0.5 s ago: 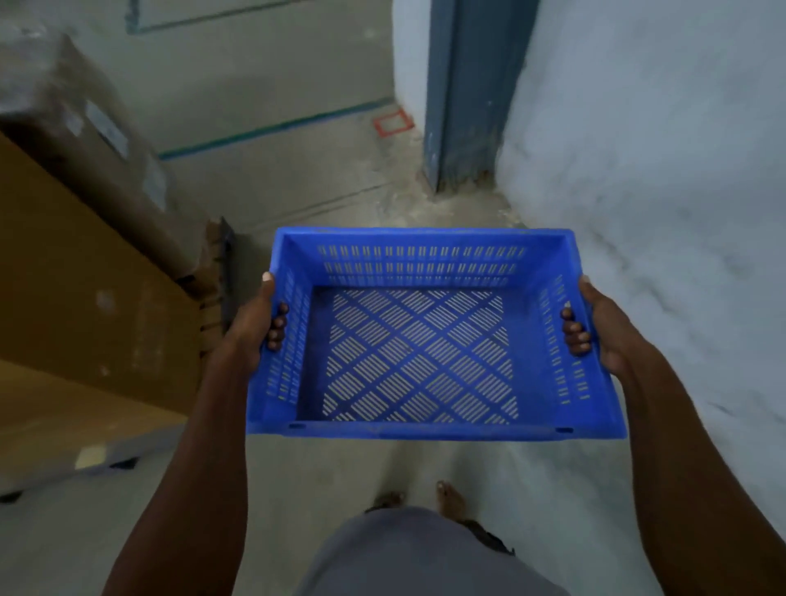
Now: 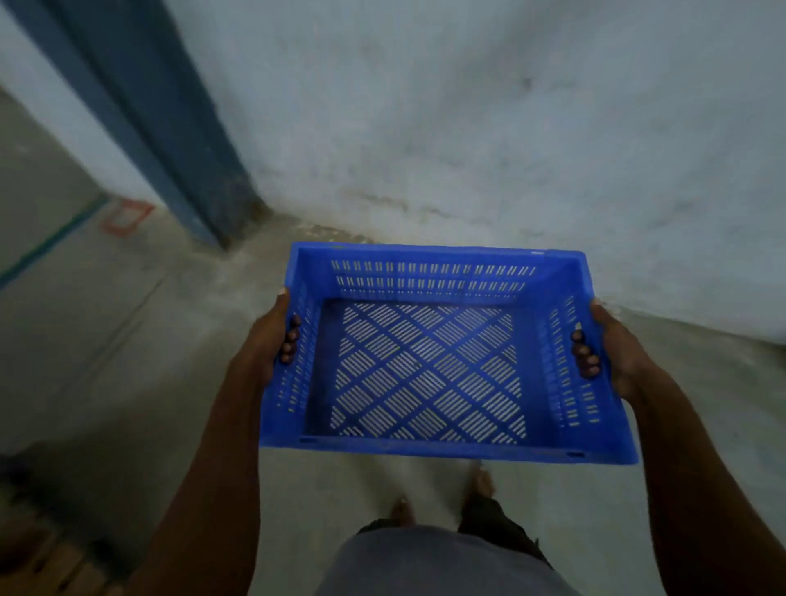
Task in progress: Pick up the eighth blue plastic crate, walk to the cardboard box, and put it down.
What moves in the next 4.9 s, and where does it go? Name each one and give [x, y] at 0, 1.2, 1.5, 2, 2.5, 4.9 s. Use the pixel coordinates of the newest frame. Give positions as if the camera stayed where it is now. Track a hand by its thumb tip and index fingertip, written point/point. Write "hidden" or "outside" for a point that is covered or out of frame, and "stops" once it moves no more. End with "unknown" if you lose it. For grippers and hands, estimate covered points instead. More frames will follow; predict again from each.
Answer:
blue perforated plastic crate: [438, 356] outside hidden hidden hidden hidden
left hand: [287, 284]/[295, 323] outside unknown

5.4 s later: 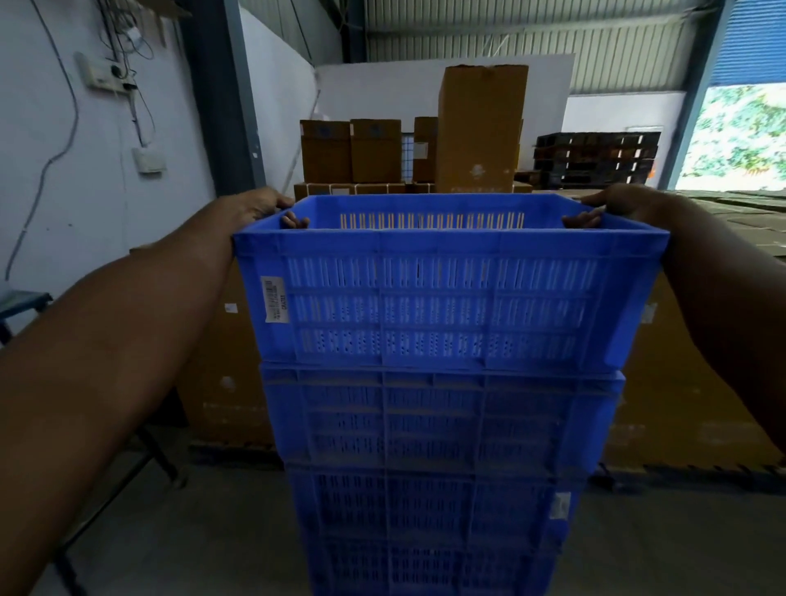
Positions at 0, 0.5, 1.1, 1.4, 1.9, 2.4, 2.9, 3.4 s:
left hand: [298, 205]/[307, 225] [300, 208]/[304, 235] [287, 206]/[283, 238] [283, 217]/[276, 243] [272, 212]/[280, 234] [257, 220]/[263, 240] [268, 212]/[273, 233] [270, 190]/[256, 215]
right hand: [574, 205]/[560, 222] [581, 210]/[578, 220] [638, 223]/[618, 242] [626, 223]/[616, 242] [634, 213]/[617, 238] [615, 215]/[603, 237] [620, 210]/[604, 233] [624, 196]/[620, 228]

